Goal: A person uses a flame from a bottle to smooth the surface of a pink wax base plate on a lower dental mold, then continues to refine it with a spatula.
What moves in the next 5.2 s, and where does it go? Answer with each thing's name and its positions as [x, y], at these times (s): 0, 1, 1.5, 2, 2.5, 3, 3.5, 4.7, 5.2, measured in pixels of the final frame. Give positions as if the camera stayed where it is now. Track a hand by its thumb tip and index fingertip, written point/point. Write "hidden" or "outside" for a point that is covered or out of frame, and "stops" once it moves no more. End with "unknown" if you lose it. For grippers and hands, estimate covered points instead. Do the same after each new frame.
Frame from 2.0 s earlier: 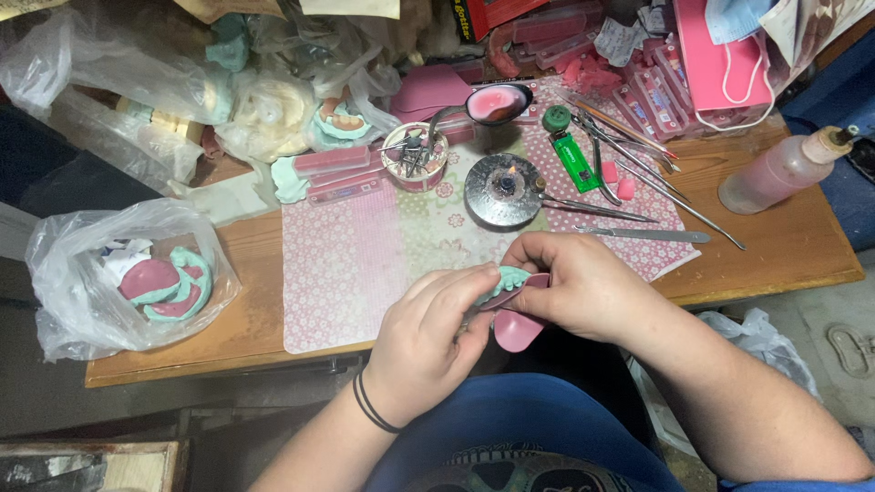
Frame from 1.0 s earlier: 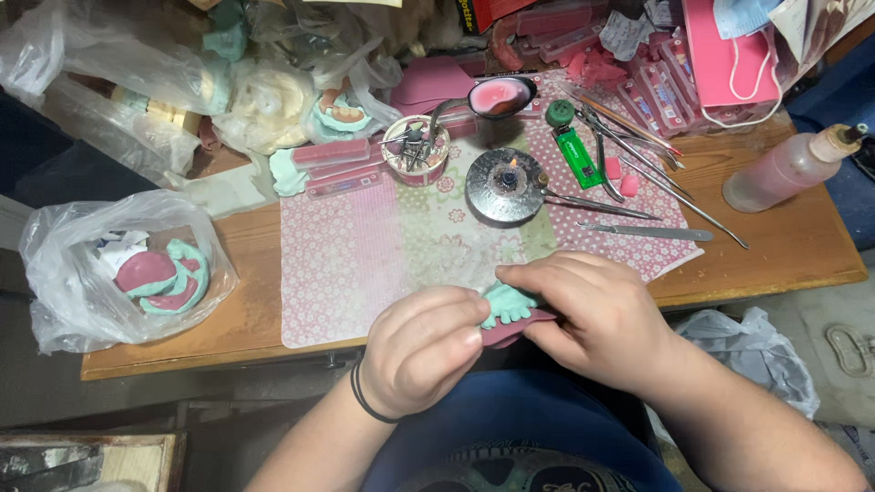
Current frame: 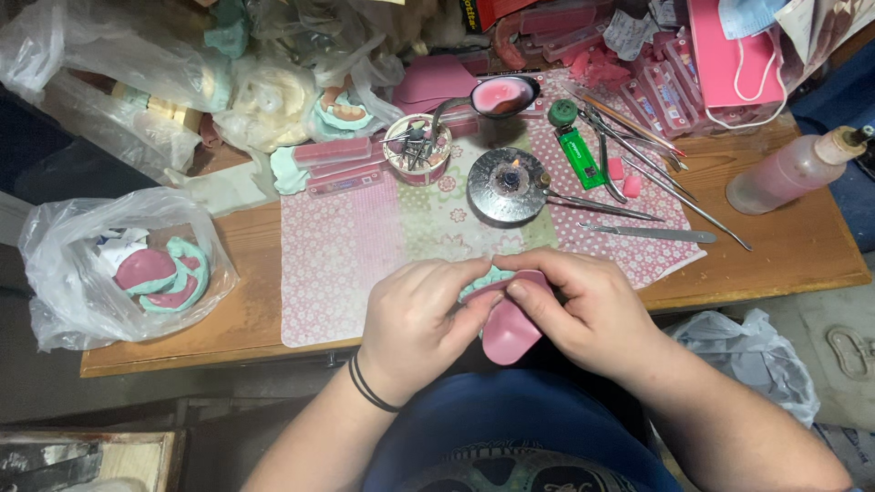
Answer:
teal dental mold with pink wax base plate: [505, 306] [493, 277] [494, 294] [497, 277] [498, 306] [490, 295] [468, 254] [451, 236] [459, 248]
plastic torch bottle with pink liquid: [787, 172] [787, 172] [787, 172] [787, 172] [787, 172] [787, 172] [792, 174] [538, 287] [549, 259]
left hand: [489, 292]/[489, 264] [495, 319]/[497, 276] [505, 324]/[491, 288] [511, 354]/[494, 274] [496, 294]/[490, 253] [495, 286]/[491, 251] [469, 246]/[467, 211] [354, 228]/[443, 190] [365, 225]/[457, 201]
right hand: [513, 286]/[499, 265] [530, 351]/[509, 238] [506, 322]/[500, 285] [516, 307]/[509, 279] [534, 306]/[515, 291] [582, 275]/[585, 240] [746, 185]/[807, 166] [525, 324]/[535, 264] [537, 292]/[548, 233]

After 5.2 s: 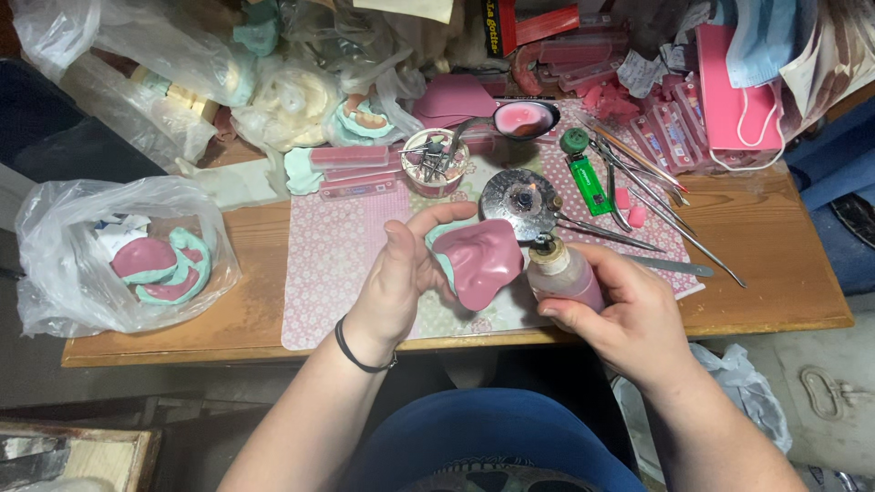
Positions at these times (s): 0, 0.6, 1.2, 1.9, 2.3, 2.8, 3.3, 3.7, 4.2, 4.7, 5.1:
teal dental mold with pink wax base plate: [474, 260] [479, 267] [481, 259] [481, 281] [487, 290] [499, 314] [487, 311] [489, 293] [500, 298] [489, 299] [481, 290]
plastic torch bottle with pink liquid: [562, 277] [567, 275] [622, 283] [793, 217] stops
left hand: [388, 229]/[473, 214] [399, 230]/[480, 219] [470, 253]/[477, 221] [485, 269]/[485, 237] [484, 283]/[490, 253] [499, 303]/[518, 290] [495, 307]/[501, 271] [487, 287]/[486, 238] [492, 282]/[494, 252] [494, 291]/[486, 246] [488, 276]/[476, 225]
right hand: [544, 309]/[558, 253] [549, 306]/[563, 250] [596, 313]/[611, 266] [792, 255]/[841, 258] [505, 302]/[504, 263] [515, 337]/[516, 303] [514, 298]/[506, 295] [497, 289]/[501, 256] [500, 277]/[501, 260] [504, 296]/[502, 265] [538, 315]/[529, 267]

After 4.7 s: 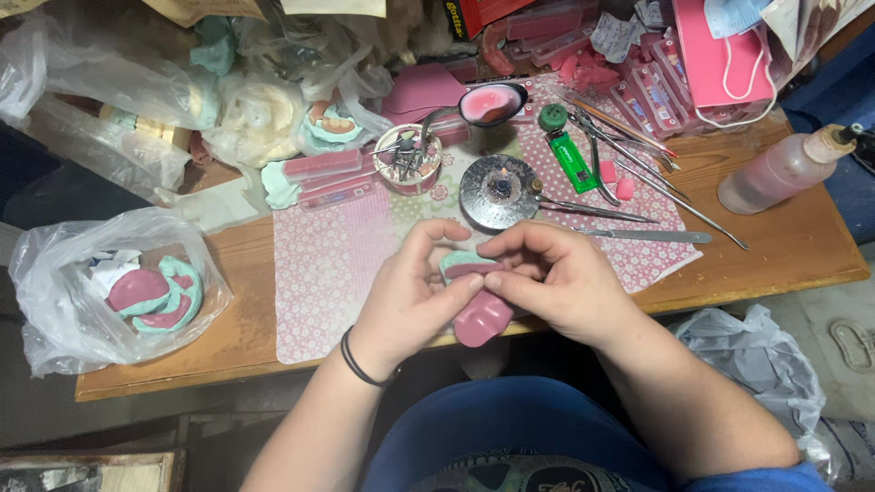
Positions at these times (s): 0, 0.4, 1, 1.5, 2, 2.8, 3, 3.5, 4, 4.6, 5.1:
teal dental mold with pink wax base plate: [474, 292] [464, 285] [490, 275] [475, 262] [463, 257] [494, 303] [485, 296] [479, 300] [481, 299] [474, 298] [471, 296]
left hand: [478, 284]/[466, 239] [469, 270]/[453, 218] [492, 329]/[475, 270] [493, 295]/[476, 258] [477, 285]/[459, 256] [501, 337]/[498, 276] [495, 322]/[485, 269] [487, 326]/[481, 282] [488, 332]/[478, 291] [487, 331]/[470, 287] [480, 328]/[453, 299]
right hand: [489, 287]/[484, 256] [521, 305]/[506, 257] [505, 294]/[497, 269] [490, 282]/[491, 259] [485, 285]/[479, 254] [495, 339]/[496, 288] [489, 323]/[492, 271] [487, 326]/[486, 288] [480, 331]/[487, 293] [483, 326]/[492, 292] [480, 317]/[491, 286]

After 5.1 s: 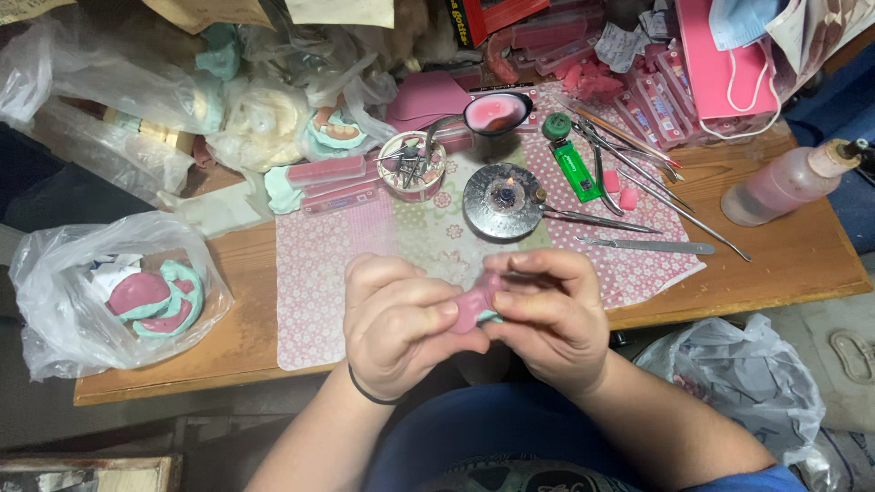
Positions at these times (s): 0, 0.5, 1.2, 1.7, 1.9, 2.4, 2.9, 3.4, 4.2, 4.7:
teal dental mold with pink wax base plate: [476, 305] [489, 308] [465, 274] [451, 238] [457, 237] [457, 237] [450, 245] [442, 252] stops
plastic torch bottle with pink liquid: [783, 184] [783, 184] [783, 184] [736, 214] [576, 275] [542, 292] [734, 203] [765, 186] stops
flat metal scalpel: [649, 246] [649, 246] [649, 246] [649, 246] [649, 246] [649, 246] [649, 246] [649, 246] [624, 273] [605, 293]
left hand: [485, 337]/[459, 308] [435, 272]/[433, 214] [471, 273]/[466, 215] [455, 240]/[444, 194] [449, 239]/[443, 191] [400, 236]/[442, 192] [459, 245]/[443, 193] [454, 250]/[442, 209] [450, 245]/[440, 211] [459, 249]/[446, 214]
right hand: [485, 326]/[496, 295] [505, 330]/[503, 316] [789, 197]/outside [693, 231]/[782, 188] [559, 316]/[586, 243] [525, 327]/[542, 256] [704, 223]/[777, 186] [736, 222]/[745, 231] [639, 257]/[617, 242] [609, 304]/[562, 265]

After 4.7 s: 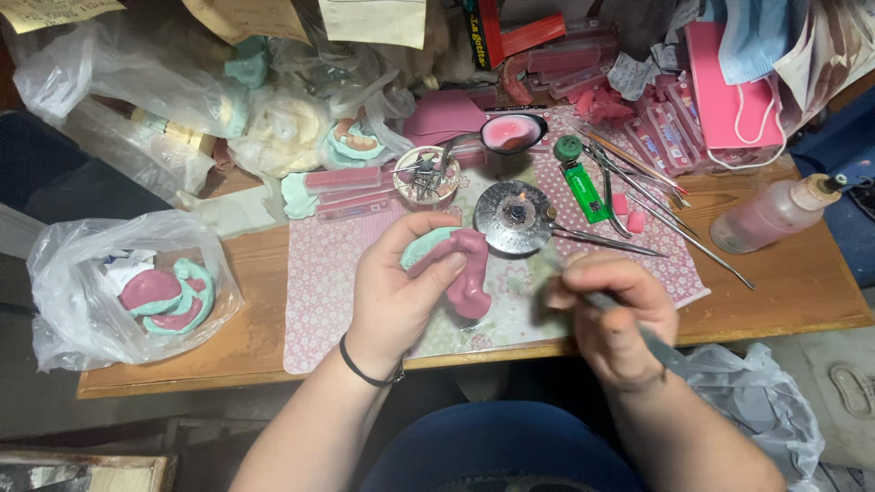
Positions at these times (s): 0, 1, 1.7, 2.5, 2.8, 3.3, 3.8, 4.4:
teal dental mold with pink wax base plate: [451, 267] [453, 272] [457, 273] [482, 260] [471, 272] [485, 294] stops
flat metal scalpel: [615, 312] [571, 313] [563, 314] [637, 333] [581, 392] [552, 379] [547, 362] [550, 338]
left hand: [470, 262]/[459, 226] [476, 264]/[462, 227] [471, 259]/[463, 223] [481, 281]/[460, 225] [480, 283]/[470, 244] [484, 297]/[466, 243] [480, 303]/[480, 263] [487, 299]/[498, 267]
right hand: [618, 323]/[571, 283] [512, 311]/[537, 307] [532, 316]/[551, 312] [591, 300]/[616, 304] [526, 356]/[546, 352] [508, 351]/[530, 351] [498, 323]/[512, 333] [499, 309]/[518, 320]

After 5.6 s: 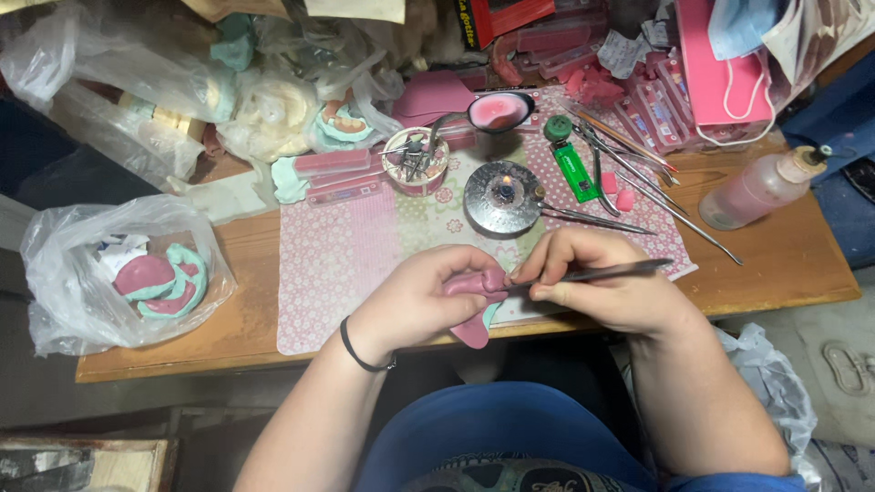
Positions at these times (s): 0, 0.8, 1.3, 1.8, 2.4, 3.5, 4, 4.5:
teal dental mold with pink wax base plate: [474, 298] [475, 273] [488, 238] [483, 228] [450, 222] [470, 224] stops
plastic torch bottle with pink liquid: [757, 189] [757, 189] [730, 209] [552, 264] [576, 249] [535, 262] [542, 254] [514, 272]
flat metal scalpel: [588, 276] [812, 236] [743, 255] [604, 278] [617, 277] [588, 280] [594, 277] [567, 296]
left hand: [486, 302]/[503, 279] [474, 263]/[468, 245] [479, 275]/[467, 205] [481, 272]/[448, 198] [431, 248]/[424, 178] [481, 268]/[441, 200] [482, 271]/[447, 204] [477, 266]/[440, 212]
right hand: [527, 295]/[544, 289] [773, 205]/[849, 211] [687, 227]/[774, 226] [536, 294]/[599, 279] [549, 279]/[611, 266] [514, 289]/[573, 284] [520, 280]/[579, 281] [497, 301]/[558, 299]

